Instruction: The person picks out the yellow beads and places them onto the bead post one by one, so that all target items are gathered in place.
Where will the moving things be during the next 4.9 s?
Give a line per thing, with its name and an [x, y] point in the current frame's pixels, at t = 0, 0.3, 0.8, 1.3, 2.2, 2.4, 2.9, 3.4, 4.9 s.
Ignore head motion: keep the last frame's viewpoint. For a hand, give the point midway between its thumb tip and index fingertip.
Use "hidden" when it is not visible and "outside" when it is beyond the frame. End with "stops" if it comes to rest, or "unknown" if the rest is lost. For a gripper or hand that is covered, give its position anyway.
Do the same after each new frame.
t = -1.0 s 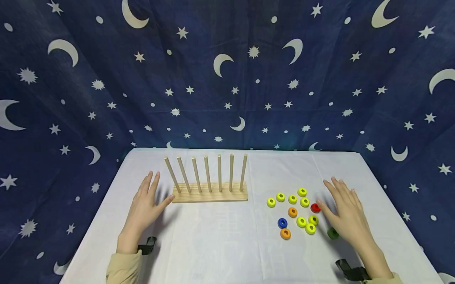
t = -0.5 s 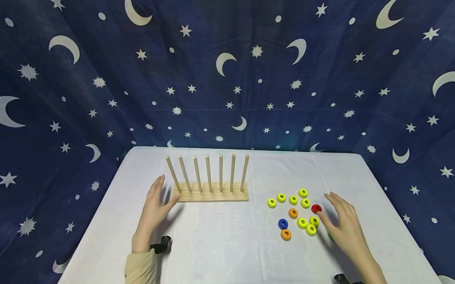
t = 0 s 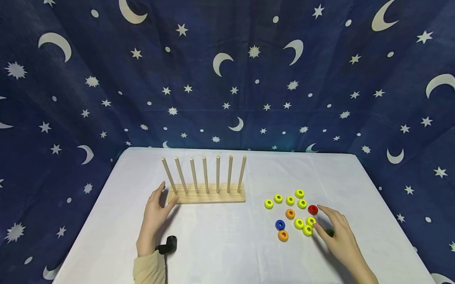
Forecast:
yellow bead: [308, 230] [308, 230] [308, 230] [308, 230] [308, 231] [310, 228] [309, 213] [297, 195] [252, 155]
right hand: [318, 216] [316, 221] [316, 226] [311, 230] [309, 232] [310, 230] [309, 215] [297, 197] [251, 156]

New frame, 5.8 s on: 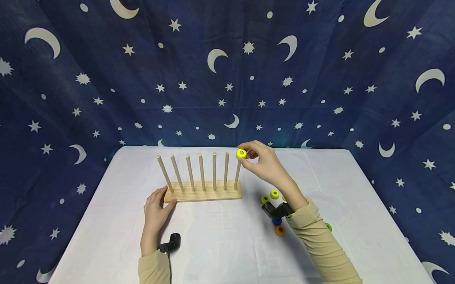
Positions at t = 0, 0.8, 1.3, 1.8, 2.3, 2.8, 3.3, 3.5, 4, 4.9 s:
yellow bead: [241, 154] [236, 187] stops
yellow bead: [296, 218] [296, 218] [296, 218] [296, 218] [296, 218] [296, 218] [296, 217] [294, 218] [295, 218] [294, 207]
right hand: [240, 155] [242, 157] [257, 164] [277, 181] [292, 202] [298, 213] [298, 218] [297, 219] [295, 220] [296, 208]

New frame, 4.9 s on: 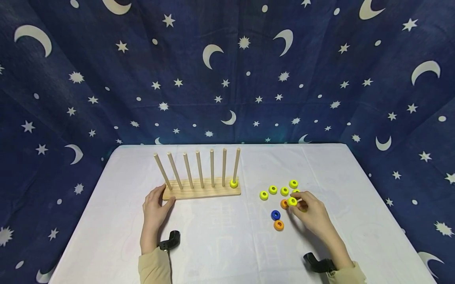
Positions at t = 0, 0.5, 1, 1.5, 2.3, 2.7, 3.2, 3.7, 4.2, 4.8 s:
yellow bead: [292, 202] [284, 187] [272, 172] [258, 157] [240, 146] [238, 149] [237, 159] [234, 181] stops
right hand: [294, 203] [285, 188] [272, 173] [258, 157] [240, 147] [238, 149] [240, 151] [248, 154] [267, 163] [291, 180]

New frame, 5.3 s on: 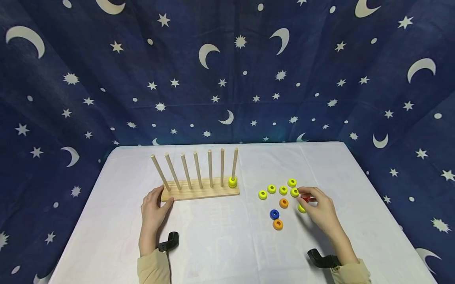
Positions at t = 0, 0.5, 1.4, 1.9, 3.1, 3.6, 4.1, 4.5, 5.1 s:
yellow bead: [301, 208] [301, 208] [302, 208] [301, 203] [268, 168] [253, 154] [242, 146] [238, 147] [236, 150]
right hand: [300, 195] [305, 204] [303, 209] [302, 204] [268, 170] [253, 155] [242, 147] [237, 148] [236, 151]

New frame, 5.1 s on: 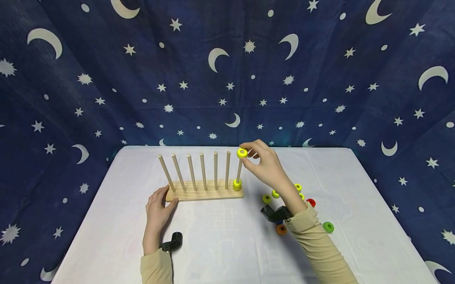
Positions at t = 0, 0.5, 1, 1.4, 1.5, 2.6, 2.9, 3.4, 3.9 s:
yellow bead: [242, 153] [242, 153] [242, 155] [238, 181] stops
right hand: [242, 154] [244, 154] [244, 155] [250, 159] [253, 160] [295, 187] [299, 192] [300, 196] [301, 198]

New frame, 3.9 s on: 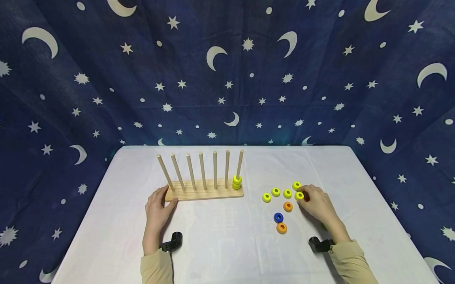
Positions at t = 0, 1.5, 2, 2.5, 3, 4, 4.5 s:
yellow bead: [299, 196] [280, 165] [264, 158] [252, 150] [243, 148] [238, 174] [238, 176]
right hand: [301, 196] [281, 166] [264, 159] [251, 151] [242, 149] [242, 155] [250, 159]

